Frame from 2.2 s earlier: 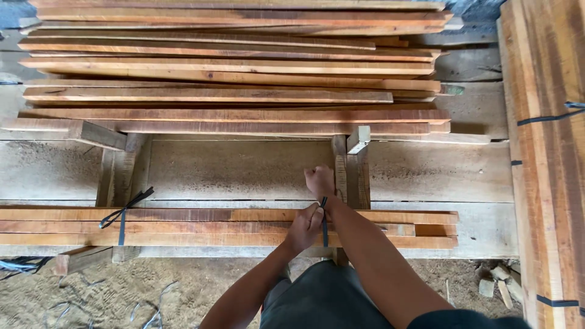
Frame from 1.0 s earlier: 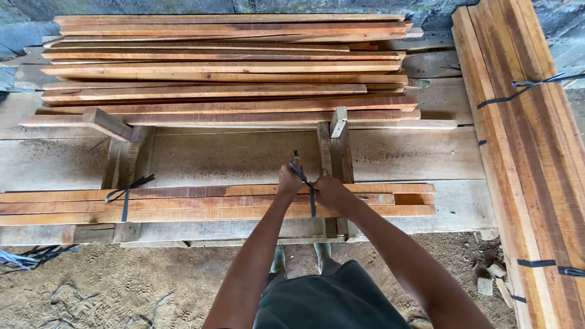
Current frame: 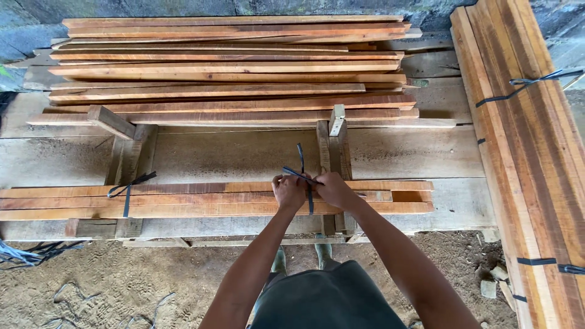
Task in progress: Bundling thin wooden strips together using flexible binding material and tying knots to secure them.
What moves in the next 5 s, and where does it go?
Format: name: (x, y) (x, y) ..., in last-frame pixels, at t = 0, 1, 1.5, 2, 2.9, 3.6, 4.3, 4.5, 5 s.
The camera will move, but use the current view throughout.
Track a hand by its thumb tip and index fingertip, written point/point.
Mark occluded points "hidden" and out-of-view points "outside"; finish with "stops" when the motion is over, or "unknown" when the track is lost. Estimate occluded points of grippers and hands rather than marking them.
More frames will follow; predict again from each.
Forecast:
left hand: (306, 176)/(305, 185) (313, 182)/(309, 175) (314, 176)/(310, 177) (310, 175)/(304, 172) (305, 185)/(296, 185) (305, 184)/(293, 184) (313, 184)/(305, 179) (308, 182)/(305, 182) (307, 186)/(301, 187)
right hand: (314, 185)/(313, 192) (301, 156)/(299, 165) (310, 175)/(311, 165) (327, 199)/(315, 176) (311, 181)/(314, 182) (311, 182)/(310, 185) (310, 178)/(308, 183) (307, 177)/(309, 183) (312, 176)/(311, 172)

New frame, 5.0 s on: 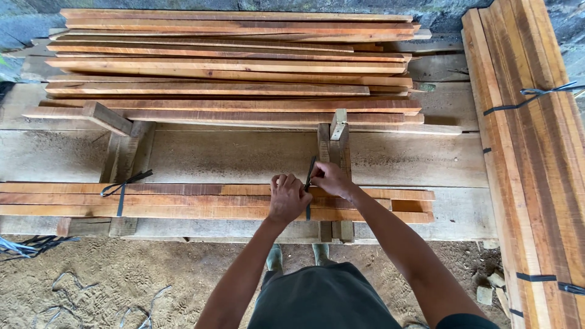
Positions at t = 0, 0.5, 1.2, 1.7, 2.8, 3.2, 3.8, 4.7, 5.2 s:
black binding strap: (307, 190) (309, 193) (304, 196) (290, 198) (290, 198) (293, 194) (292, 202) (301, 202) (293, 202)
left hand: (304, 193)/(299, 194) (306, 188)/(306, 196) (304, 192)/(300, 198) (270, 195)/(272, 183) (190, 197)/(181, 182) (184, 188)/(180, 175) (202, 218)/(177, 184) (199, 213)/(213, 190) (157, 215)/(150, 184)
right hand: (310, 183)/(309, 179) (311, 177)/(312, 178) (300, 172)/(315, 179) (306, 170)/(310, 162) (276, 186)/(286, 189) (270, 205)/(283, 183) (265, 220)/(281, 187) (253, 225)/(235, 189) (259, 223)/(256, 184)

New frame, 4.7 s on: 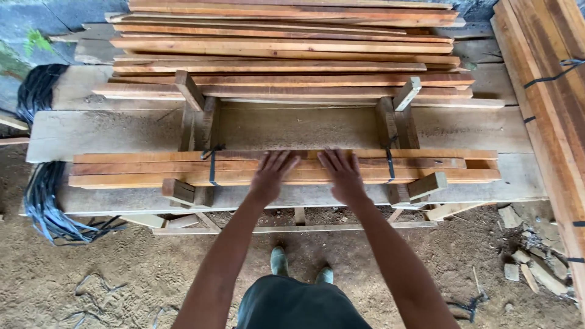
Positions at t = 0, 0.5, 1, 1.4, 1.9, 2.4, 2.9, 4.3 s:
bundle of wooden strips: (285, 168) (285, 167) (287, 167) (287, 157) (290, 145) (290, 144) (285, 143) (290, 143)
black binding strap: (389, 161) (386, 160) (386, 158) (388, 140) (392, 138) (391, 138) (387, 127) (392, 132)
left hand: (277, 182)/(296, 156) (233, 186)/(234, 152) (233, 184)/(243, 153) (237, 178)/(241, 144) (252, 159)/(236, 132) (279, 155)/(285, 131) (242, 156)/(236, 130) (267, 157)/(247, 133)
right hand: (334, 190)/(320, 153) (341, 188)/(342, 147) (346, 187)/(341, 146) (351, 176)/(341, 140) (343, 159)/(352, 130) (314, 154)/(311, 127) (350, 153)/(353, 128) (351, 152)/(355, 128)

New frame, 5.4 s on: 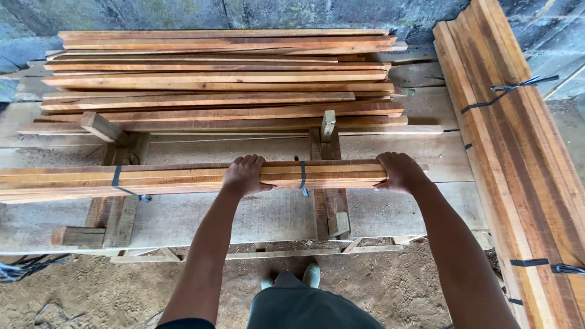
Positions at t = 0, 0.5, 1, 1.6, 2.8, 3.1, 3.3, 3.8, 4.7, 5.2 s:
bundle of wooden strips: (197, 178) (196, 179) (196, 179) (198, 179) (192, 176) (188, 178) (188, 177) (187, 175) (181, 180) (165, 179)
black binding strap: (303, 175) (303, 177) (302, 177) (304, 178) (281, 169) (277, 174) (278, 174) (277, 171) (244, 178) (206, 177)
left hand: (268, 188)/(260, 164) (268, 189)/(260, 165) (268, 188)/(260, 166) (270, 190)/(261, 165) (160, 191)/(148, 163) (160, 193)/(149, 165) (161, 192)/(149, 165) (161, 189)/(145, 167) (107, 195)/(99, 166) (71, 194)/(55, 169)
right hand: (379, 190)/(381, 162) (376, 189)/(378, 165) (322, 188)/(332, 164) (322, 191)/(331, 166) (226, 190)/(238, 163) (210, 191)/(228, 166) (213, 191)/(229, 167) (223, 186)/(232, 165) (141, 192)/(161, 169) (104, 192)/(128, 171)

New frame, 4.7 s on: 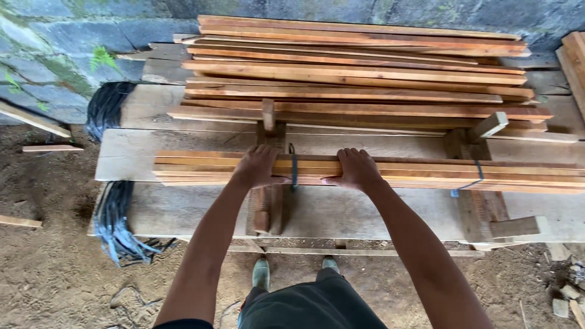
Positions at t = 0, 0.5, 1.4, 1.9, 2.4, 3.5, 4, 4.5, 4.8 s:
bundle of wooden strips: (373, 172) (369, 171) (365, 176) (352, 174) (359, 175) (353, 176) (356, 176) (373, 176) (370, 172)
black binding strap: (479, 174) (462, 170) (448, 179) (432, 175) (439, 176) (434, 179) (449, 181) (480, 179) (491, 176)
left hand: (285, 183)/(275, 154) (247, 181)/(230, 154) (196, 183)/(190, 150) (145, 162)/(159, 148) (157, 166)/(169, 156) (154, 153)/(165, 146) (183, 155)/(168, 141) (293, 165)/(275, 144) (360, 179)/(341, 151)
right hand: (326, 183)/(341, 160) (287, 181)/(305, 161) (275, 185)/(287, 155) (224, 180)/(234, 149) (211, 182)/(224, 156) (208, 182)/(223, 155) (228, 185)/(218, 146) (327, 188)/(324, 152) (402, 188)/(405, 153)

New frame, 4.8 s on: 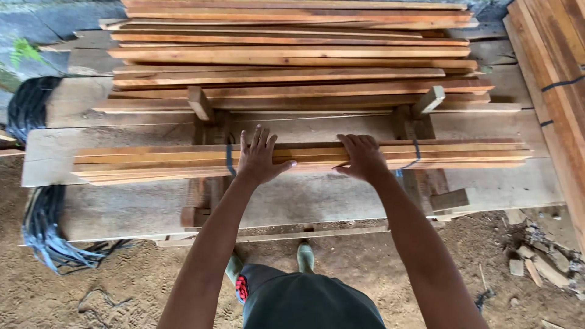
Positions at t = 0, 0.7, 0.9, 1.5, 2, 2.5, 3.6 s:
bundle of wooden strips: (304, 158) (311, 156) (310, 157) (313, 166) (315, 160) (312, 152) (323, 150)
black binding strap: (417, 154) (418, 145) (418, 145) (418, 150) (415, 180) (412, 148) (415, 145)
left hand: (293, 166)/(275, 138) (298, 170)/(280, 144) (300, 170)/(279, 145) (300, 180)/(278, 155) (301, 166)/(287, 143) (298, 141)/(286, 124) (245, 169)/(274, 143)
right hand: (339, 172)/(338, 136) (371, 167)/(380, 138) (370, 168)/(381, 140) (367, 176)/(380, 150) (368, 159)/(378, 137) (356, 143)/(365, 124) (385, 156)/(381, 135)

